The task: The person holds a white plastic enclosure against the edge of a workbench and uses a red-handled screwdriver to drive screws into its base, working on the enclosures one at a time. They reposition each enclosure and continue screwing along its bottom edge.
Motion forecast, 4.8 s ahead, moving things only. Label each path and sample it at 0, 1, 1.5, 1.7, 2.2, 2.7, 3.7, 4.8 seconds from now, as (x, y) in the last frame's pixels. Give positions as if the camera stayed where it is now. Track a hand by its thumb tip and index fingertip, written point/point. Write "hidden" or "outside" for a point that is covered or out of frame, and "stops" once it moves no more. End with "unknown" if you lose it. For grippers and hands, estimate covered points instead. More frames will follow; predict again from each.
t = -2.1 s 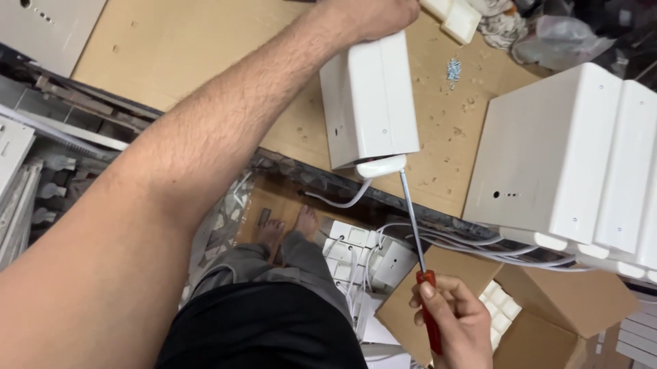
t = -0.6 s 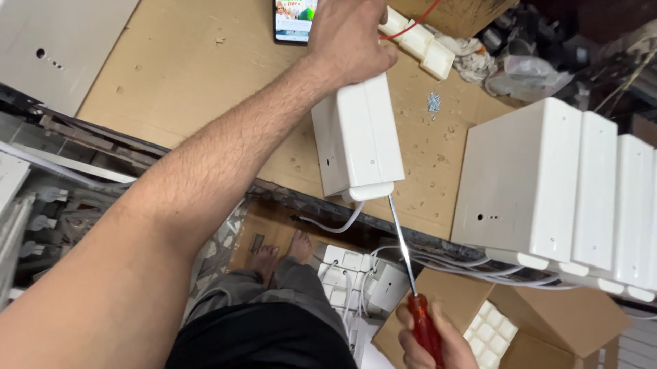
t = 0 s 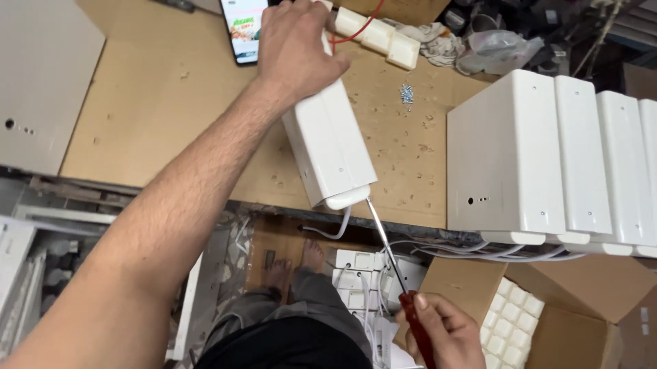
red-handled screwdriver: (404, 288) (410, 289) (412, 290) (422, 289) (412, 308) (376, 342) (374, 330) (365, 303)
white plastic enclosure with cable: (326, 131) (316, 116) (316, 116) (316, 116) (316, 116) (316, 116) (316, 116) (308, 118)
small metal screw: hidden hidden hidden hidden hidden (315, 249) (330, 232) hidden
left hand: (341, 56)/(328, 31) (401, 120)/(403, 117) (404, 124)/(408, 112) (434, 113)/(433, 101) (344, 268)/(353, 260) (304, 239)/(318, 240) (311, 226)/(325, 228) (331, 207)/(333, 204)

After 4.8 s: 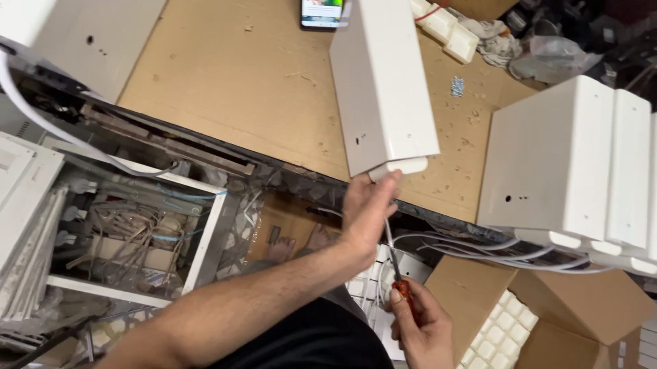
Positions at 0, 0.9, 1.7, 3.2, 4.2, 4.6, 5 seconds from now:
red-handled screwdriver: (397, 273) (398, 262) (389, 262) (384, 265) (398, 265) (391, 264) (386, 264)
white plastic enclosure with cable: (384, 90) (369, 89) (393, 100) (378, 100) (379, 100) stops
left hand: (392, 173)/(385, 176) (393, 173)/(380, 178) (430, 27)/outside (418, 37)/(415, 2) stops
right hand: (392, 295)/(393, 280) (396, 281)/(396, 265) (392, 286)/(391, 284) (399, 283)/(384, 285) (402, 279)/(398, 276) (403, 278)/(390, 277) (400, 279)/(385, 279)

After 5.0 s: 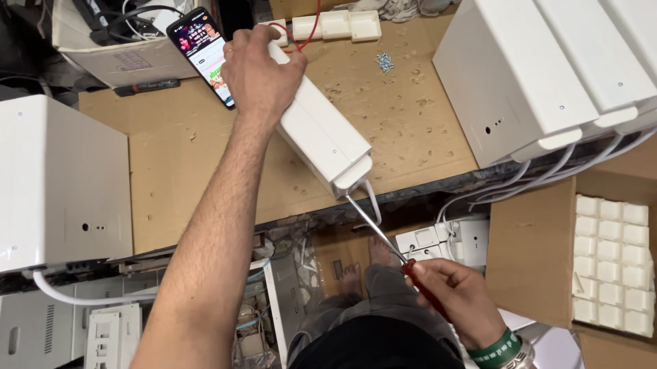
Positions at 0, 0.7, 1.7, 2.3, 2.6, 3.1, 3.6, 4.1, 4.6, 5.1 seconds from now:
right hand: (419, 266)/(410, 272) (416, 267)/(410, 277) (419, 262)/(409, 274) (415, 271)/(409, 269) (414, 268)/(403, 272) (409, 273)/(405, 266) (409, 267)/(407, 267) (409, 267)/(403, 270) (404, 272)/(401, 273) (410, 268)/(404, 271)

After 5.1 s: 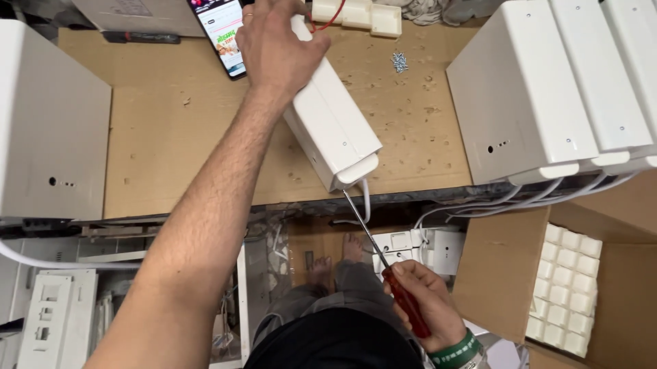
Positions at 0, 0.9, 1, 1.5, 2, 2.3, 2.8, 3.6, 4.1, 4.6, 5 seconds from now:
white plastic enclosure with cable: (326, 113) (325, 111) (322, 112) (333, 115) (330, 112) (328, 114) (328, 112) (327, 109) (327, 107) (304, 119) (304, 119)
left hand: (322, 39)/(305, 18) (315, 38)/(299, 15) (314, 38)/(297, 15) (318, 39)/(301, 14) (317, 38)/(300, 13) (317, 37)/(301, 15) (319, 35)/(302, 14) (316, 36)/(301, 15) (302, 43)/(282, 29) (367, 209)/(360, 205) (356, 207)/(360, 203)
right hand: (402, 273)/(395, 275) (394, 276)/(394, 269) (392, 274)/(398, 265) (401, 274)/(394, 269) (403, 269)/(389, 280) (404, 260)/(392, 272) (404, 266)/(391, 276) (402, 261)/(387, 269) (390, 272)/(402, 266) (389, 286)/(406, 274) (395, 287)/(374, 289)

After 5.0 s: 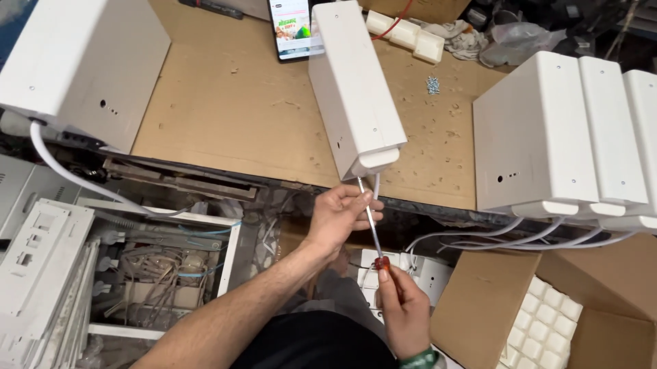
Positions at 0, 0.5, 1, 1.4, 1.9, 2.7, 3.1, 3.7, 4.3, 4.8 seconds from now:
left hand: (365, 194)/(368, 194) (361, 190)/(372, 189) (358, 188)/(369, 189) (354, 186)/(366, 189) (354, 185)/(366, 187) (357, 190)/(366, 196) (358, 191)/(367, 196) (360, 193)/(370, 197) (359, 190)/(370, 190) (354, 187)/(365, 186)
right hand: (385, 274)/(364, 274) (381, 268)/(360, 268) (388, 271)/(361, 270) (391, 271)/(366, 264) (388, 270)/(362, 270) (385, 270)/(385, 259) (381, 268)/(384, 255) (401, 265)/(383, 258) (386, 262)/(363, 262) (384, 273)/(361, 270)

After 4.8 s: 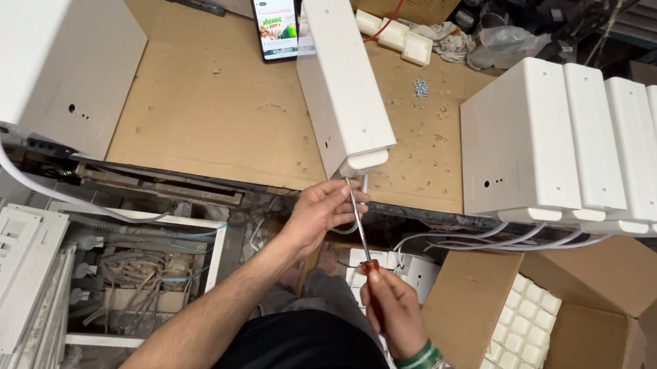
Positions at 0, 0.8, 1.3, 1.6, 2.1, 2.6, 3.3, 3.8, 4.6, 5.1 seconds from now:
red-handled screwdriver: (368, 257) (372, 256) (371, 257) (374, 257) (381, 255) (376, 254) (372, 256) (371, 261) (357, 258) (365, 254)
white plastic enclosure with cable: (344, 89) (344, 89) (344, 89) (351, 97) (353, 101) (352, 99) (350, 99) (347, 104) (338, 104) hidden
left hand: (348, 188)/(359, 187) (350, 196)/(363, 194) (345, 169)/(343, 174) (372, 20)/(349, 3) (363, 24)/(345, 2) (362, 23)/(344, 2) (365, 24)/(342, 11) (359, 25)/(340, 7) (346, 26)/(328, 32) unknown
right hand: (378, 276)/(354, 273) (379, 281)/(369, 274) (387, 272)/(364, 268) (390, 274)/(367, 263) (397, 271)/(380, 260) (394, 258)/(382, 260) (385, 261)/(358, 277) (384, 271)/(364, 257) (375, 264)/(349, 274) (370, 240)/(348, 259)

